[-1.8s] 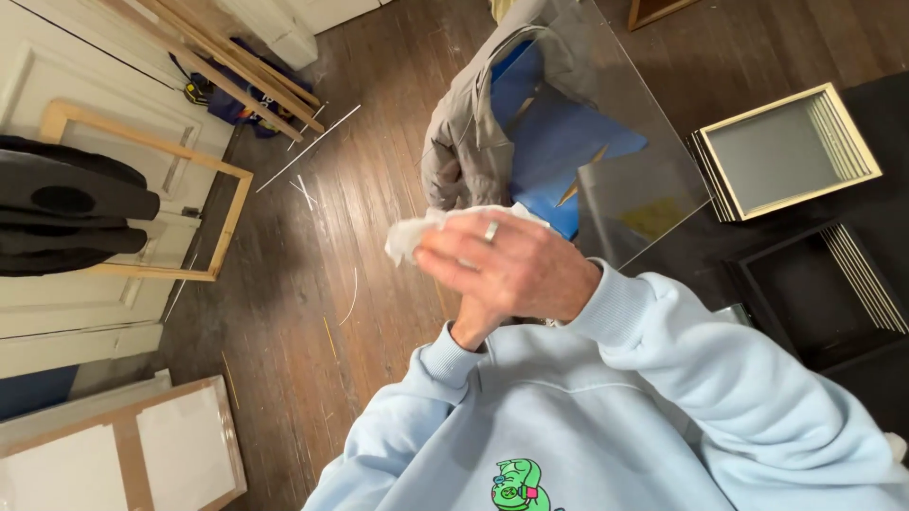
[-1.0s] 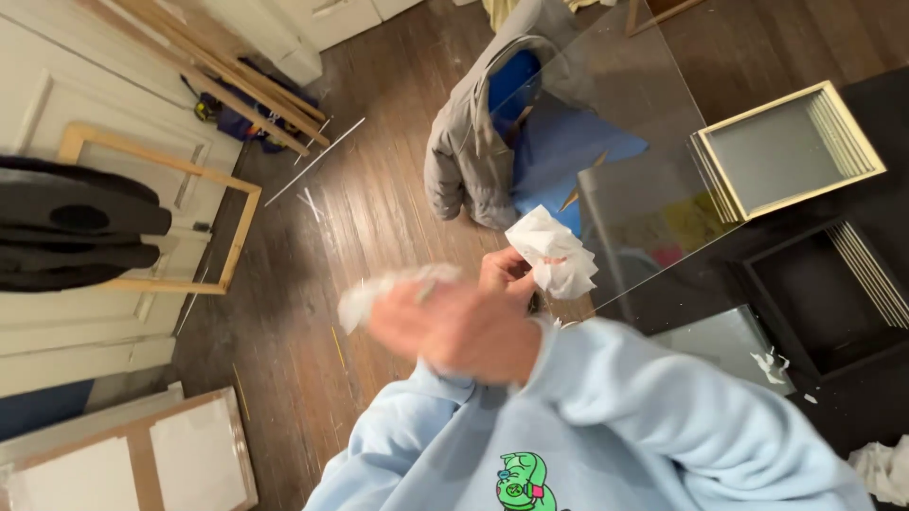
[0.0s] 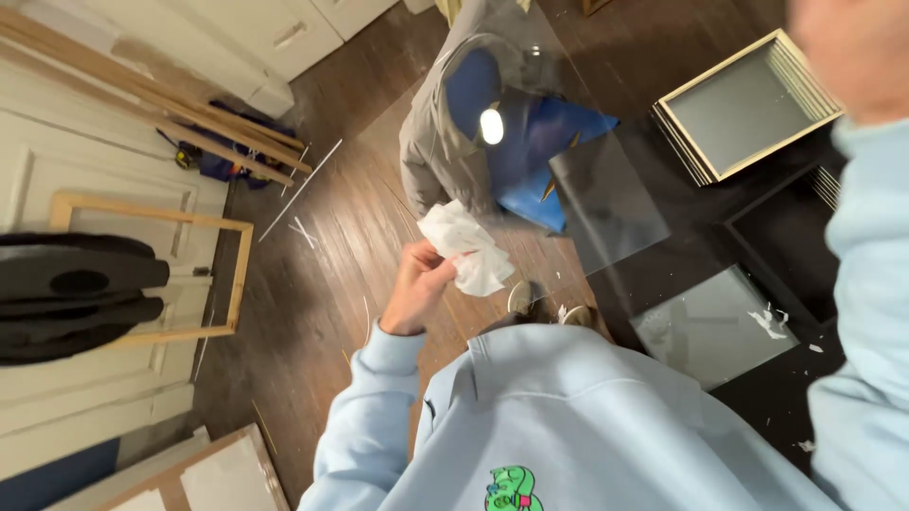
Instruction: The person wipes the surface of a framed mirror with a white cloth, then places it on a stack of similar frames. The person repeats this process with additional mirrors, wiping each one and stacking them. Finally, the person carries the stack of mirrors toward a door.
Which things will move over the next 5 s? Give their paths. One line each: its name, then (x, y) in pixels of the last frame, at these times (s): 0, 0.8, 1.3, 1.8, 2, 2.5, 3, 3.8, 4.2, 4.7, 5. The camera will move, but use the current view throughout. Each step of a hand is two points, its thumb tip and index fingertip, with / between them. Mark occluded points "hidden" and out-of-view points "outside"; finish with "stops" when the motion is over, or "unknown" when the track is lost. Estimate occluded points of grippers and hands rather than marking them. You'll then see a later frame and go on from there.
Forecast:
clear glass pane: (504, 156) (570, 129) (586, 122) (564, 159) (584, 210) (569, 223) (549, 178) (567, 175) (579, 181) stops
black and light wood frame: (802, 241) (802, 241) (802, 241) (802, 241) (802, 241) (815, 233) (880, 188) (644, 178) stops
folded white paper towel: (466, 248) (481, 167) (485, 169) (503, 251) (501, 248) (507, 253) (501, 214) (539, 188) (553, 197) stops
crumpled white paper towel: hidden hidden (622, 276) (689, 309) (773, 326) (758, 311) (836, 307) (644, 249) stops
left hand: (463, 256)/(473, 246) (480, 178)/(492, 176) (482, 182)/(497, 173) (496, 261)/(509, 256) (499, 254)/(506, 250) (505, 259)/(511, 256) (503, 219)/(503, 224) (543, 192)/(538, 193) (557, 199)/(551, 201) stops
right hand: (571, 81)/(545, 70) (666, 119)/(640, 117) (643, 290)/(623, 277) (701, 285)/(687, 280) (782, 296)/(794, 287) (760, 288)/(773, 281) (843, 258)/(863, 256) (658, 209)/(667, 209) (657, 212)/(663, 216) stops

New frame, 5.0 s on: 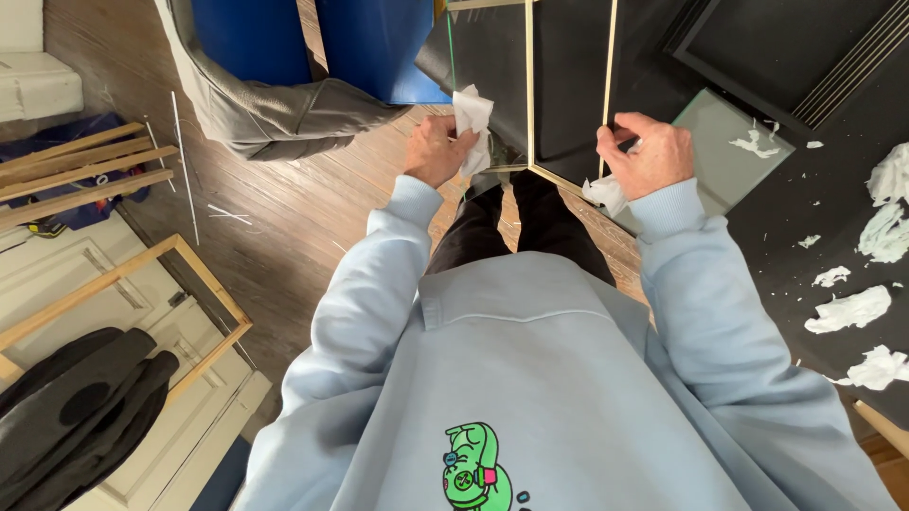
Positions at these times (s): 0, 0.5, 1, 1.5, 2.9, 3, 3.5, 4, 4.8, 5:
clear glass pane: (491, 92) (495, 95) (514, 88) (574, 83) (615, 66) (616, 68) (623, 41) outside outside outside
black and light wood frame: (571, 88) (565, 89) (560, 84) (572, 82) (618, 65) (619, 68) (629, 40) outside outside outside
folded white paper towel: (473, 128) (483, 133) (511, 116) (501, 137) (498, 165) (493, 171) (514, 91) outside outside outside
crumpled white paper towel: (605, 194) (599, 198) (581, 205) (605, 206) (701, 196) (703, 200) (661, 178) (645, 1) outside outside
left hand: (476, 133)/(472, 130) (487, 134)/(480, 132) (516, 122)/(496, 136) (495, 146)/(489, 142) (497, 132)/(497, 83) (491, 137)/(492, 82) (513, 58)/(509, 6) outside outside outside
right hand: (602, 134)/(610, 127) (593, 133)/(608, 118) (575, 142)/(596, 80) (602, 124)/(622, 86) (723, 109)/(743, 65) (728, 111)/(746, 69) (687, 104)/(724, 50) outside outside outside

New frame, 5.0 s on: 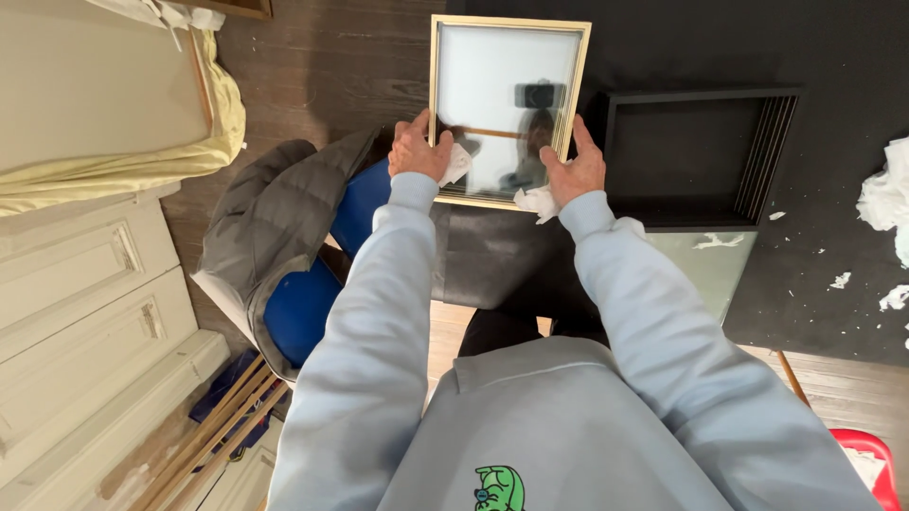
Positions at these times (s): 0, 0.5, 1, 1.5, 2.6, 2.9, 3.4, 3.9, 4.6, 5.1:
stack of glazed wooden frames: (506, 112) (506, 112) (506, 112) (506, 112) (517, 119) (517, 120) (510, 118) (511, 118) (531, 228) (799, 488)
folded white paper towel: (454, 163) (571, 147) (756, 119) (854, 46) hidden hidden hidden hidden hidden outside
crumpled white paper towel: (537, 203) (657, 171) (804, 136) (892, 49) hidden hidden hidden hidden hidden outside
left hand: (449, 135)/(425, 110) (541, 91)/(586, 98) (784, 126)/(774, 131) (439, 160)/(425, 132) (436, 105)/(441, 92) (430, 105)/(445, 94) (429, 104)/(443, 87) (428, 109)/(441, 94) (425, 205)/(453, 194) (750, 409)/(749, 394)
right hand: (546, 151)/(578, 116) (726, 148)/(694, 134) (813, 148)/(854, 119) (886, 65)/outside (606, 132)/(569, 122) (600, 141)/(564, 135) (602, 132)/(578, 115) (595, 129)/(562, 134) (642, 256)/(610, 221) outside/(861, 507)

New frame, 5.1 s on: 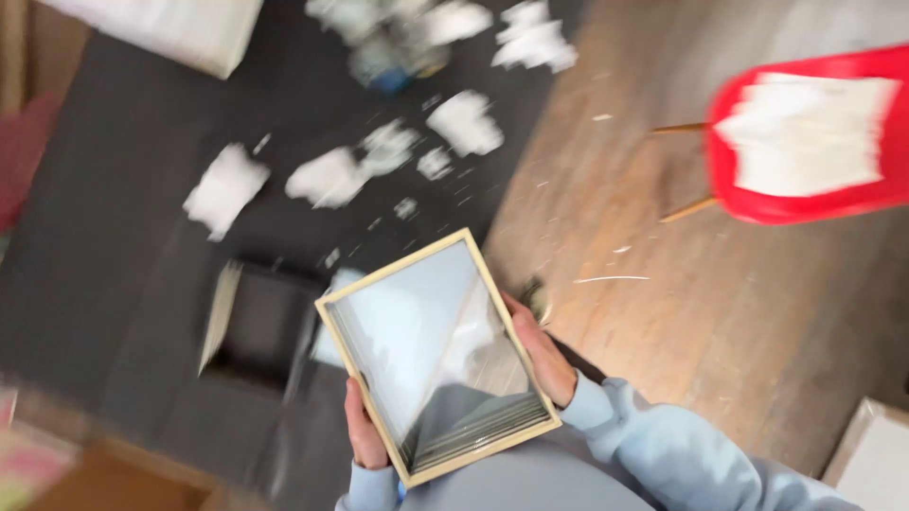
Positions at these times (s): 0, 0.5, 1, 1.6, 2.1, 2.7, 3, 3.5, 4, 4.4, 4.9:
stack of glazed wooden frames: (438, 358) (707, 72) outside outside outside outside outside outside outside outside outside
left hand: (348, 384)/(378, 357) (606, 40)/(630, 59) outside outside outside outside outside outside outside outside outside
right hand: (521, 316)/(498, 293) (818, 78)/(760, 83) outside outside outside outside outside outside outside outside outside

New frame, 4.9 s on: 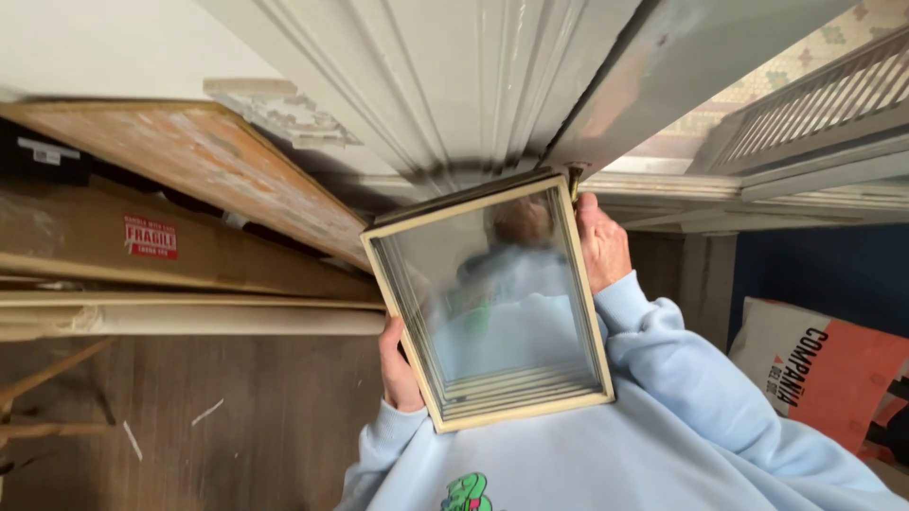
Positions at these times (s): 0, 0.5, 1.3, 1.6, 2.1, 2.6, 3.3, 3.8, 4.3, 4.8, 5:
stack of glazed wooden frames: (489, 301) (485, 300) (493, 312) (478, 344) (470, 381) (456, 377) (451, 393) (441, 399) (438, 412) (432, 412) (429, 413)
white door with window and brass handle: (721, 159) (721, 159) (721, 159) (721, 159) (721, 159) (721, 159) (721, 159) (721, 159) (721, 159) (689, 171) (681, 183)
left hand: (392, 321)/(423, 300) (389, 323)/(418, 309) (398, 342)/(422, 327) (385, 369)/(412, 362) (375, 379)/(410, 366) (362, 372)/(392, 350) (356, 395)/(385, 367) (347, 408)/(373, 380) (342, 422)/(368, 389) (340, 422)/(367, 397) (342, 426)/(370, 413)
right hand: (576, 213)/(577, 214) (589, 202)/(577, 215) (595, 215)/(577, 217) (588, 269)/(555, 258) (571, 323)/(543, 328) (554, 327)/(519, 340) (564, 173)/(549, 199) (589, 144)/(546, 188) (598, 129)/(578, 168) (597, 159)/(589, 198) (596, 222)/(585, 250)

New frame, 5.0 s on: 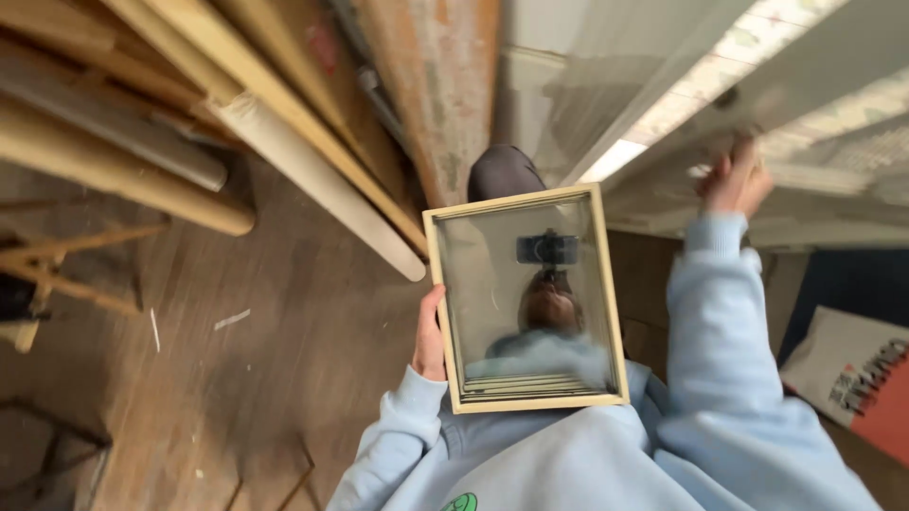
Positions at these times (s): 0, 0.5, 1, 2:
stack of glazed wooden frames: (525, 298) (532, 319) (446, 339) (9, 428)
white door with window and brass handle: (795, 163) (776, 273) (776, 273) hidden
left hand: (437, 289)/(464, 287) (442, 330)/(459, 313) (368, 378)/(376, 354) outside
right hand: (754, 134)/(728, 167) (625, 289)/(592, 299) (491, 274)/(476, 286) outside/(22, 372)

